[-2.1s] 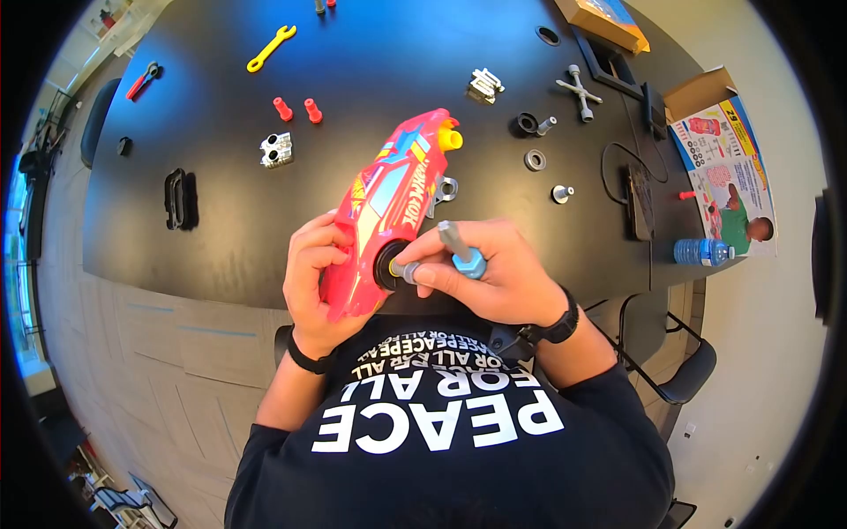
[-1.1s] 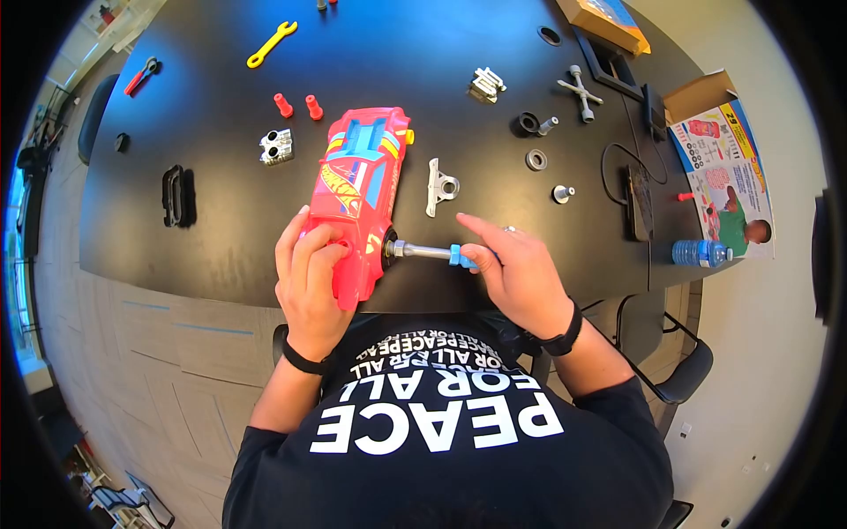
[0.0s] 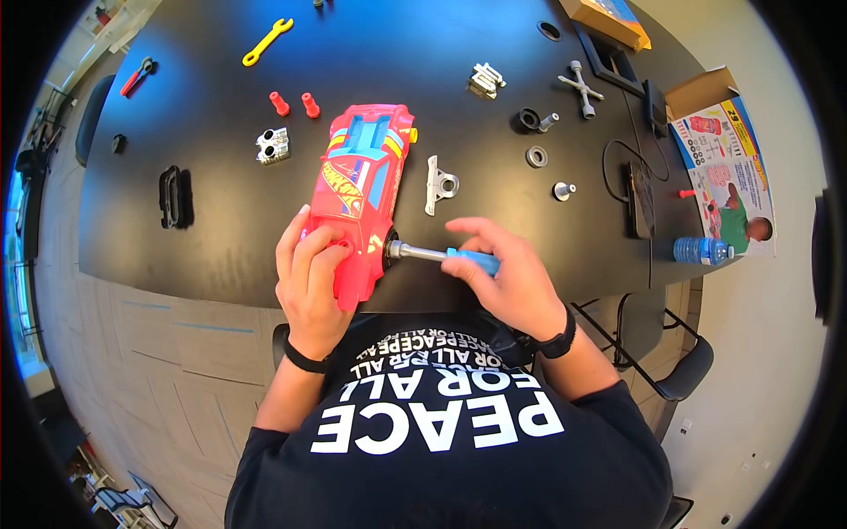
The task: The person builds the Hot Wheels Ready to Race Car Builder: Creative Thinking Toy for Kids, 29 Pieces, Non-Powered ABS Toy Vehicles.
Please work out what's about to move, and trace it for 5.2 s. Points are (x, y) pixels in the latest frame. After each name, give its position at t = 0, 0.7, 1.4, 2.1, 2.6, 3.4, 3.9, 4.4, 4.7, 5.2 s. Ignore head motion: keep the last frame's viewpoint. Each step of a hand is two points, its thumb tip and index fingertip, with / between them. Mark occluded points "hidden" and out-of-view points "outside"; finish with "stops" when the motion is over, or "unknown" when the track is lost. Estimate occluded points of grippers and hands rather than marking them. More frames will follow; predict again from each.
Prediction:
red toy car: (359, 198) (357, 196) (361, 192) (348, 213) (357, 225) (344, 239) (362, 261) (377, 265) (374, 264) (336, 260)
blue-handled toy screwdriver: (451, 258) (446, 265) (443, 270) (510, 130) (508, 163) (444, 245) (520, 231) (503, 239) (491, 234) (515, 178)
grey plastic bolt: (393, 247) (390, 248) (392, 253) (323, 275) (321, 289) (306, 297) (318, 314) (328, 319) (330, 317) (283, 308)
black toy wheel: (527, 119) (527, 119) (527, 119) (505, 152) (490, 175) (429, 244) (496, 216) (467, 231) (457, 229) (405, 229)
left hand: (354, 253)/(344, 245) (358, 255)/(342, 244) (360, 258)/(342, 251) (332, 279)/(286, 252) (330, 287)/(290, 254) (318, 301)/(283, 267) (333, 316)/(298, 278) (342, 320)/(309, 283) (341, 318)/(308, 281) (299, 313)/(268, 272)
right hand: (446, 264)/(457, 224) (442, 258)/(449, 235) (429, 284)/(434, 261) (509, 136)/(516, 109) (497, 171)/(496, 158) (430, 262)/(432, 226) (474, 252)/(486, 186) (452, 268)/(462, 201) (437, 257)/(458, 188) (502, 178)/(507, 151)

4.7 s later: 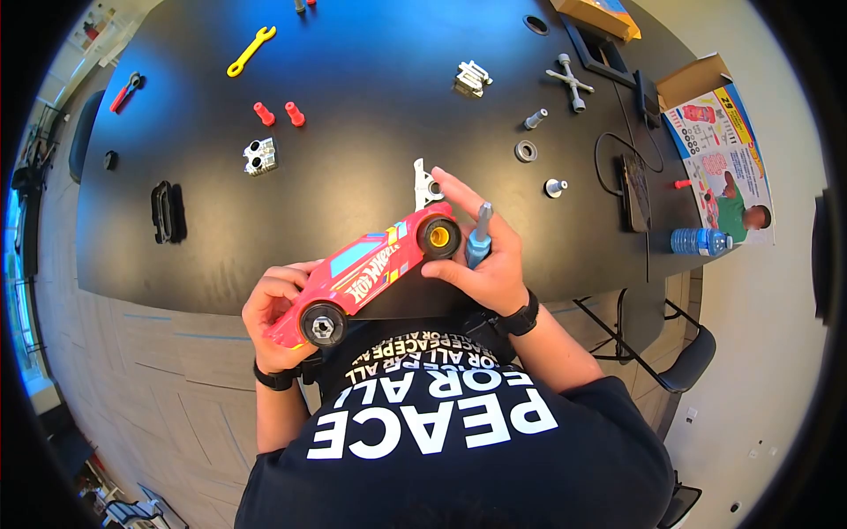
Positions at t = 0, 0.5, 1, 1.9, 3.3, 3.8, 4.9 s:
red toy car: (363, 272) (326, 269) (336, 263) (340, 253) (317, 241) stops
blue-handled toy screwdriver: (479, 238) (504, 177) (513, 168) (472, 245) (467, 253) (451, 273) (456, 233)
grey plastic bolt: (322, 327) (276, 319) (283, 307) hidden (261, 245) (260, 264) (262, 263)
black toy wheel: (439, 237) (392, 237) (407, 242) (400, 231) (395, 250) (392, 259) (397, 260)
grey wheel rim ring: (525, 151) (525, 151) (495, 170) (400, 235) (411, 246) (394, 260) (394, 263)
left hand: (333, 328)/(299, 292) (292, 324)/(260, 284) (293, 308)/(271, 263) (388, 277)/(364, 206) (404, 260)/(388, 214) (404, 271)/(387, 226) (403, 273)/(390, 226)
right hand: (426, 263)/(443, 193) (490, 178)/(495, 151) (495, 179)/(492, 154) (417, 258)/(419, 240) (427, 262)/(423, 246) (416, 277)/(410, 265) (414, 259)/(419, 218)

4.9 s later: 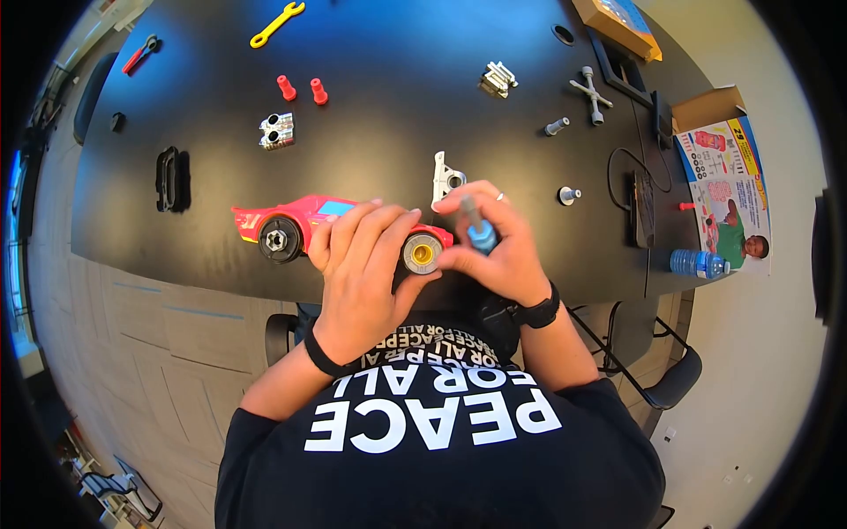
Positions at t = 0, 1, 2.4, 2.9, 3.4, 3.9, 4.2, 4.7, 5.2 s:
red toy car: (333, 227) (340, 234) (350, 239) (347, 240) stops
blue-handled toy screwdriver: (479, 229) (529, 147) (515, 226) (496, 247) (482, 238) (504, 205) (501, 213) (496, 225) (492, 237)
grey plastic bolt: (275, 241) (281, 265) (297, 268) stops
black toy wheel: (422, 250) (422, 226) (439, 226) stops
grey wheel rim ring: (422, 253) (422, 227) (439, 226) stops
grey plastic bolt: (556, 126) (556, 126) (440, 224) stops
left hand: (420, 264)/(414, 214) (406, 227)/(403, 197) (425, 224)/(420, 191) stops
right hand: (434, 251)/(442, 210) (522, 152)/(551, 114) (544, 251)/(516, 209) (507, 277)/(484, 250) (525, 247)/(486, 242) (471, 226)/(478, 188) (507, 242)/(498, 207) (478, 264)/(487, 226) (481, 262)/(495, 238)

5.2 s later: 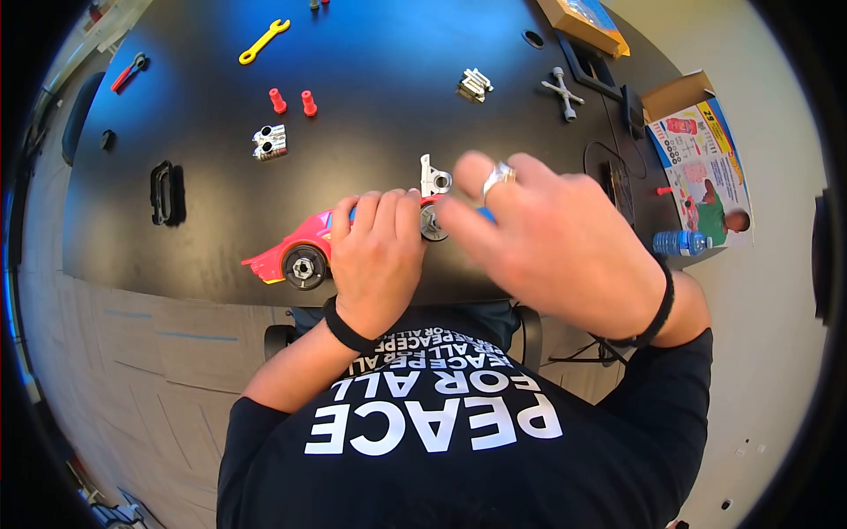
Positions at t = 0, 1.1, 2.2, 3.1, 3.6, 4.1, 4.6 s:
red toy car: (341, 238) (348, 245) (353, 238) (429, 201) (454, 247) stops
blue-handled toy screwdriver: (483, 214) hidden (502, 216) (605, 199) (525, 195) (525, 182) (530, 171)
black toy wheel: (433, 222) (440, 231) hidden (373, 180) (425, 216) (418, 209) (417, 213)
grey plastic bolt: (435, 222) (441, 234) (417, 289) (352, 177) (406, 216) (399, 207) (399, 210)
chrome bumper piece with ring: (433, 177) (433, 177) (433, 177) (535, 213) (485, 204) (480, 197) (474, 176)
left hand: (416, 220)/(414, 190) (417, 225)/(417, 200) (405, 268)/(418, 252) (397, 198)/(364, 114) (437, 234)/(427, 166) (430, 229)/(419, 163) (456, 242)/(432, 165)
right hand: (476, 238)/(486, 214) (491, 254)/(504, 238) (496, 214)/(495, 191) (546, 213)/(547, 179) (490, 212)/(496, 169) (479, 210)/(503, 185) (482, 192)/(498, 188)

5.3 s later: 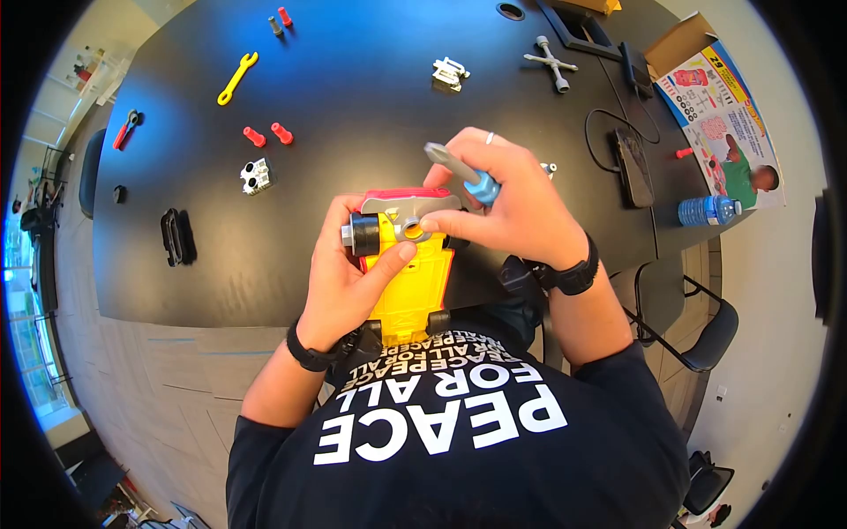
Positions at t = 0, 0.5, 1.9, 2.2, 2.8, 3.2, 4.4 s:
red toy car: (408, 262) (326, 237) (372, 199) (382, 213) (381, 212) (334, 201) (328, 204)
blue-handled toy screwdriver: (472, 179) (535, 187) (520, 232) (517, 223) (486, 217) (462, 215) (435, 237)
black toy wheel: (364, 234) (243, 264) (337, 258) (351, 273) (344, 271) (299, 260) (329, 279)
grey plastic bolt: (347, 235) hidden (310, 266) (324, 281) (317, 279) (276, 276) (306, 292)
chrome bumper piece with ring: (412, 216) (278, 217) (384, 198) (400, 216) (393, 215) (335, 195) (350, 208)
short wide-headed grey bolt: (549, 168) hidden (443, 246) (434, 245) (410, 232) (354, 207) (363, 212)
left hand: (413, 242)/(386, 205) (290, 248)/(259, 200) (391, 221)/(326, 187) (409, 237)/(353, 203) (409, 255)/(340, 200) (365, 226)/(282, 195) (363, 215)/(311, 206)
right hand: (432, 222)/(442, 186) (521, 183)/(528, 161) (440, 254)/(437, 187) (437, 253)/(440, 219) (415, 234)/(464, 188) (433, 237)/(445, 193) (427, 250)/(431, 225)

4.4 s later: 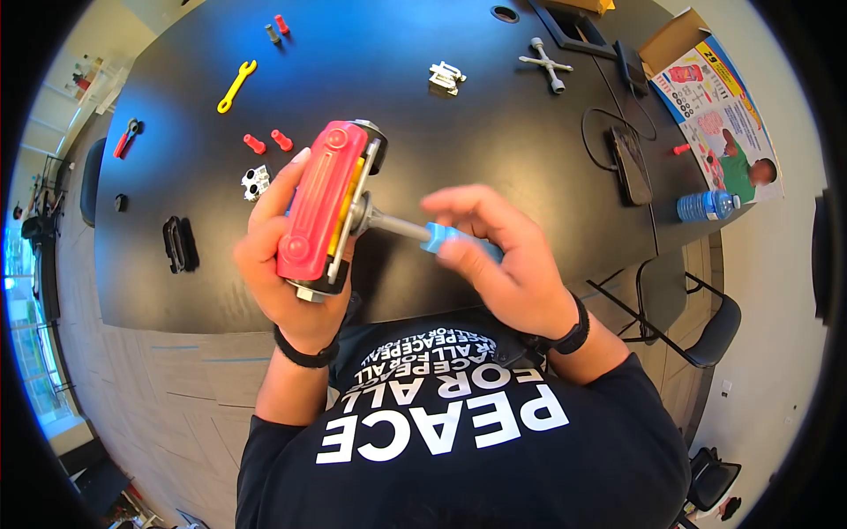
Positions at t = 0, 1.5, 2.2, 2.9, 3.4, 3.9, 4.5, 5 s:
red toy car: (328, 208) (374, 226) (360, 212) (378, 209) (369, 215) (370, 216) stops
blue-handled toy screwdriver: (434, 238) (448, 277) (498, 205) (491, 130) (459, 111) (467, 163) (450, 198) (465, 190)
black toy wheel: (331, 280) (362, 299) hidden hidden hidden hidden hidden hidden
grey plastic bolt: (308, 294) (335, 311) (425, 258) (451, 239) (446, 246) (446, 246) (446, 246) (453, 241)
chrome bumper piece with ring: (349, 212) (394, 234) hidden hidden hidden hidden hidden hidden
short wide-headed grey bolt: (363, 214) (402, 240) hidden hidden hidden hidden hidden hidden
chrome engine piece with pipes: (446, 78) (446, 78) (446, 78) (446, 78) (439, 112) (440, 174) (425, 199) (433, 197)
left hand: (363, 218)/(311, 210) (390, 239)/(349, 222) (405, 234)/(420, 212) (410, 240)/(405, 190) (387, 245)/(382, 193) (386, 246)/(381, 192) (388, 243)/(384, 192) (376, 241)/(361, 181)
right hand: (426, 251)/(429, 227) (445, 266)/(435, 306) (480, 199)/(484, 211) (470, 128)/(479, 119) (445, 121)/(448, 86) (443, 195)/(442, 154) (431, 205)/(435, 188) (441, 202)/(439, 179)

